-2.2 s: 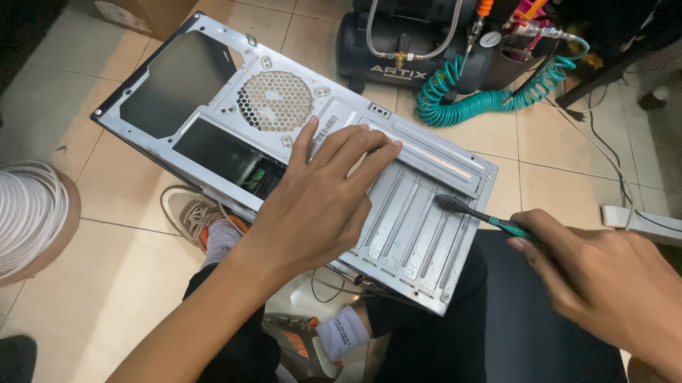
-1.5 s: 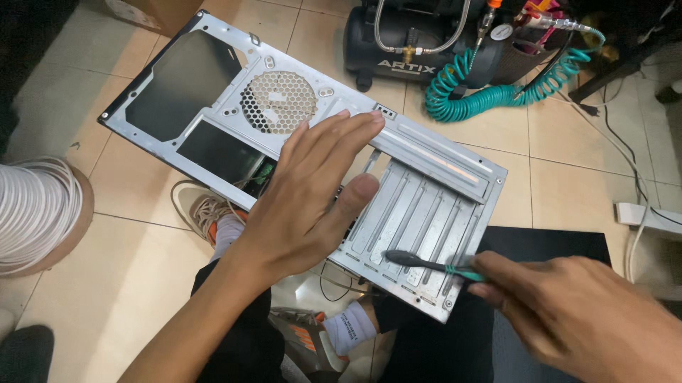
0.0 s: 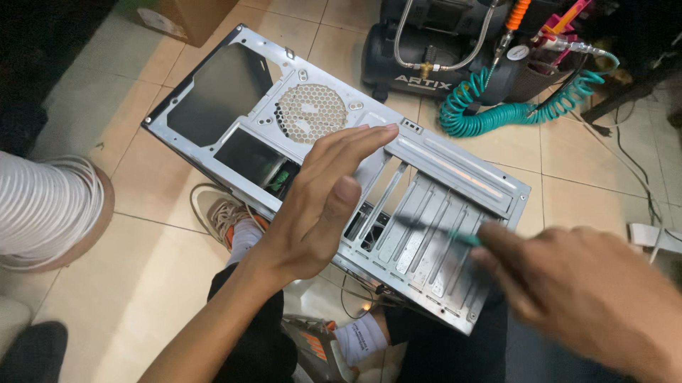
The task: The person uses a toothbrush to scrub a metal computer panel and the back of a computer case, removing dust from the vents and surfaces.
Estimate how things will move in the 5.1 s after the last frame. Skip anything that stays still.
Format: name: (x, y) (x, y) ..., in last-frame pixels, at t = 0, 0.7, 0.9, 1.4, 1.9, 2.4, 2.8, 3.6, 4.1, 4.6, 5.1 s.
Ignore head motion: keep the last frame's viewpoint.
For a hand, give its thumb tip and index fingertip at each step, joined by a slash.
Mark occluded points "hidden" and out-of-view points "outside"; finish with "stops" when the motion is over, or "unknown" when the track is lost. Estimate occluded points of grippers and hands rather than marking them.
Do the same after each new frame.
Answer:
metal computer case: (339, 176) (337, 180) (336, 180) (337, 177) (342, 185) (340, 185) (347, 190) (312, 170) (301, 184) (303, 194) (325, 214)
teal and black toothbrush: (456, 235) (424, 229) (413, 229) (403, 282) (382, 237) (483, 302) (455, 284) (505, 274) (469, 252) (467, 273) (436, 270)
left hand: (346, 190)/(395, 140) (308, 177)/(374, 134) (295, 170)/(370, 130) (317, 186)/(378, 134) (353, 220)/(400, 154) (368, 237)/(416, 166) (486, 334)/(536, 258) (383, 353)/(434, 226) (420, 249)/(367, 152) (393, 267)/(374, 170) (382, 303)/(397, 208)
right hand: (476, 274)/(494, 272) (445, 262)/(470, 255) (429, 272)/(452, 264) (428, 316)/(444, 300) (400, 267)/(417, 250) (500, 342)/(524, 332) (477, 324)/(489, 309) (523, 308)/(541, 309) (494, 290)/(482, 264) (495, 303)/(475, 281) (466, 300)/(443, 276)

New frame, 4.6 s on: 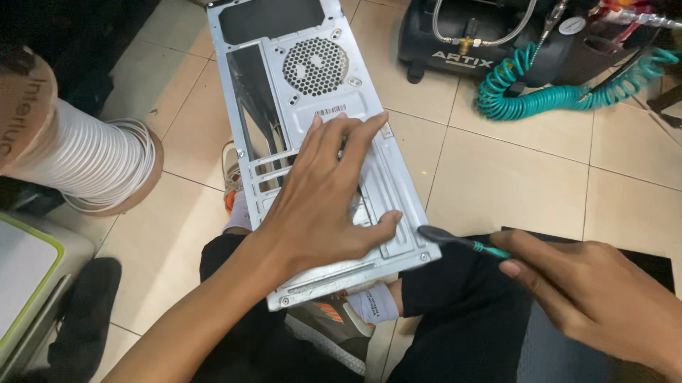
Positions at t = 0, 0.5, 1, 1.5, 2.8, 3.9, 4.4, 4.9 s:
metal computer case: (318, 144) (334, 159) (331, 162) (332, 165) (318, 164) (316, 161) (324, 155) (329, 155)
teal and black toothbrush: (480, 247) (448, 240) (469, 265) (482, 296) (441, 168) (465, 226) (436, 132) (433, 131)
left hand: (399, 222)/(388, 125) (381, 249)/(404, 159) (378, 247)/(405, 171) (411, 248)/(411, 174) (362, 203)/(347, 101) (341, 194)/(368, 115) stops
right hand: (505, 278)/(487, 257) (473, 270)/(454, 246) (497, 282)/(476, 262) (506, 307)/(486, 294) (485, 160)/(467, 159) (502, 196)/(478, 213) (463, 129)/(438, 133) (460, 125)/(438, 127)

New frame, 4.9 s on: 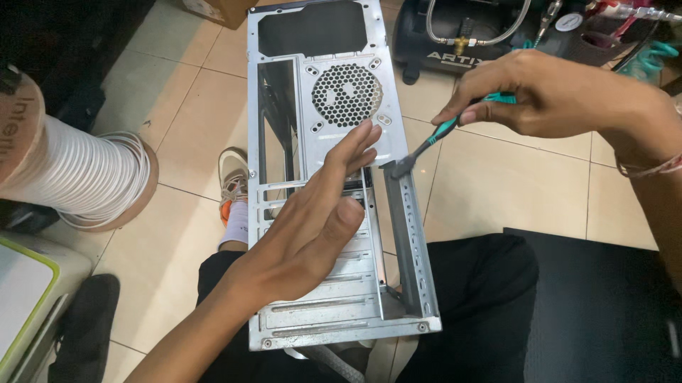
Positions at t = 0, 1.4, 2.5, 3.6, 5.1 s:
metal computer case: (332, 170) (327, 175) (319, 173) (332, 178) (341, 169)
teal and black toothbrush: (437, 135) (398, 125) (388, 255) (476, 260) (412, 237)
left hand: (350, 211)/(371, 129) (315, 202)/(356, 117) (289, 193)/(344, 108) (401, 228)/(400, 161) (361, 195)/(374, 143)
right hand: (464, 128)/(441, 131) (465, 107)/(421, 101) (415, 198)/(388, 243) (538, 250)/(484, 244) (458, 193)/(421, 213)

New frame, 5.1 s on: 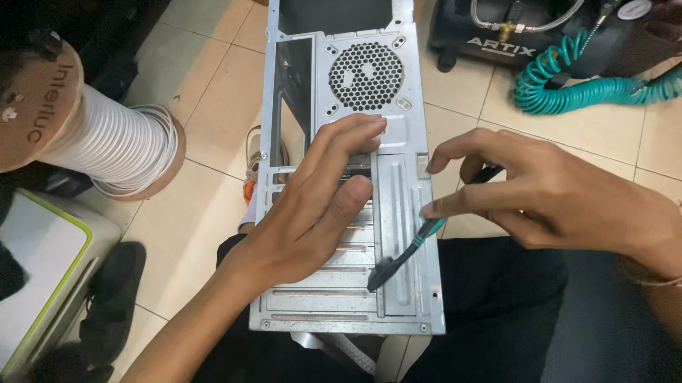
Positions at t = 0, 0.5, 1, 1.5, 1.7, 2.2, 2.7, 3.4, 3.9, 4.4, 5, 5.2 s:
metal computer case: (346, 157) (342, 159) (339, 164) (314, 170) (329, 180) (328, 192) (320, 199) (324, 201) (281, 209) (250, 208) (253, 210) (259, 206)
teal and black toothbrush: (422, 236) (434, 138) (464, 136) (428, 184) (426, 201) (466, 223) (419, 245) (461, 244) (438, 183) (382, 161) (337, 177) (383, 208)
left hand: (362, 187)/(387, 132) (376, 215)/(383, 123) (477, 347)/(387, 190) (365, 333)/(355, 199) (306, 351)/(331, 219) (265, 317)/(285, 236) (267, 242)/(312, 194) (343, 274)/(372, 216) (338, 307)/(279, 197) (318, 320)/(235, 170) (333, 304)/(228, 169) (368, 311)/(252, 168)
right hand: (478, 194)/(434, 212) (498, 136)/(460, 122) (520, 155)/(495, 135) (479, 201)/(449, 182) (477, 211)/(446, 195) (527, 243)/(487, 213) (494, 266)/(442, 230) (547, 255)/(484, 230) (519, 218)/(456, 186) (456, 183)/(401, 177) (392, 178)/(357, 167) (448, 196)/(404, 184)

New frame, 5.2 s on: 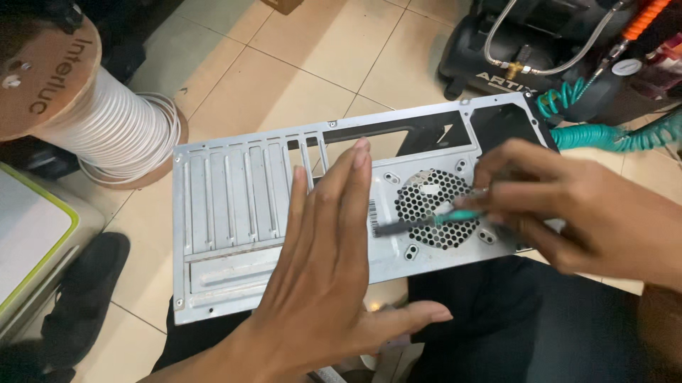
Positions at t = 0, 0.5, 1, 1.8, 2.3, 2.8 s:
metal computer case: (357, 204) (366, 204) (362, 209) (357, 202) (350, 215) (343, 218)
teal and black toothbrush: (441, 218) (489, 202) (516, 230) (550, 251) (574, 261) (588, 296)
left hand: (453, 315)/(372, 166) (518, 354)/(472, 190) (453, 310)/(454, 202) (437, 249)/(486, 215) (431, 285)/(462, 254) (425, 300)/(473, 240)
right hand: (509, 211)/(465, 197) (554, 221)/(502, 191) (585, 243)/(541, 217) (612, 264)/(572, 244) (633, 277)/(593, 257) (641, 298)/(595, 283)

